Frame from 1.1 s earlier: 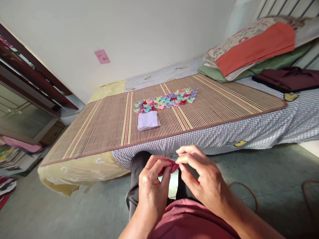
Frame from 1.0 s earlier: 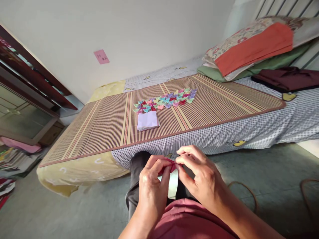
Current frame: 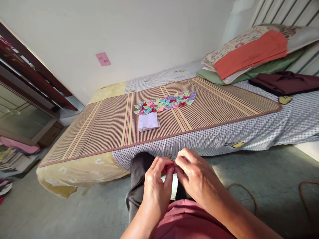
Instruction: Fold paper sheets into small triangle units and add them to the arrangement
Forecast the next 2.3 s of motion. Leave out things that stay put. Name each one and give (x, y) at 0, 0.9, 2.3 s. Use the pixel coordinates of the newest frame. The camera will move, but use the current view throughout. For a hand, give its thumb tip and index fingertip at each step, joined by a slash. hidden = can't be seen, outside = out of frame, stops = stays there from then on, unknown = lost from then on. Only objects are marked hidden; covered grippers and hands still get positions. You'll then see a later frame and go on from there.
left hand: (172, 168)/(177, 167) (157, 157)/(171, 158) (156, 157)/(171, 158)
right hand: (180, 164)/(178, 172) (181, 162)/(174, 168) (178, 165)/(170, 167)

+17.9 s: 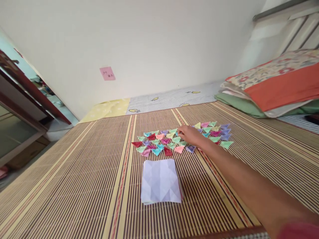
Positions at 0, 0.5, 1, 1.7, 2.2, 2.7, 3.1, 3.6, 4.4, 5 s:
right hand: (176, 135)/(177, 135) (170, 207)/(163, 193) (161, 193)/(162, 187) (164, 166)/(164, 157) (161, 170)/(161, 161) (163, 198)/(161, 187) (161, 194)/(160, 184) (160, 195)/(161, 185) (159, 195)/(160, 186) (158, 192)/(157, 184)

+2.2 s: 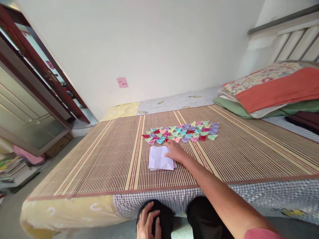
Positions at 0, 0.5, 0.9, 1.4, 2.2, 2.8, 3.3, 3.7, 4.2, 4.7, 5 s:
lavender paper sheet: (161, 157) (161, 157) (161, 157) (161, 157) (161, 157) (160, 156) (160, 156) (161, 155) (161, 155) (165, 149) (169, 145)
left hand: (155, 217)/(158, 212) (155, 218)/(158, 212) (155, 218)/(158, 212) (155, 217)/(158, 212) (155, 217)/(158, 212) (154, 217)/(157, 211) (154, 218)/(157, 212) (155, 216)/(158, 211) (154, 216)/(157, 211) (155, 216)/(158, 212) (154, 211)/(156, 206)
right hand: (163, 152)/(163, 147) (164, 169)/(162, 163) (162, 166)/(162, 161) (162, 167)/(162, 162) (161, 167)/(162, 163) (160, 165)/(160, 161) (160, 163)/(160, 159) stops

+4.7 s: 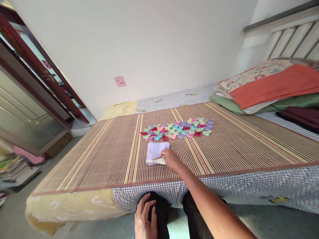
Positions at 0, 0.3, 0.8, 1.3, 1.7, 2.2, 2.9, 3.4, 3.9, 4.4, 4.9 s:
lavender paper sheet: (161, 145) (164, 141) (175, 173) (195, 198) (204, 200) (206, 213) (209, 227) (209, 225) (209, 228) (211, 229) (210, 225)
left hand: (152, 206)/(155, 203) (151, 201)/(153, 197) (167, 180)/(168, 180) (185, 213)/(182, 213) (207, 225)/(194, 201) (217, 223)/(207, 212) outside/(218, 216) (239, 231)/(221, 217) (232, 228)/(211, 209) (236, 231)/(216, 214) (231, 226)/(211, 207)

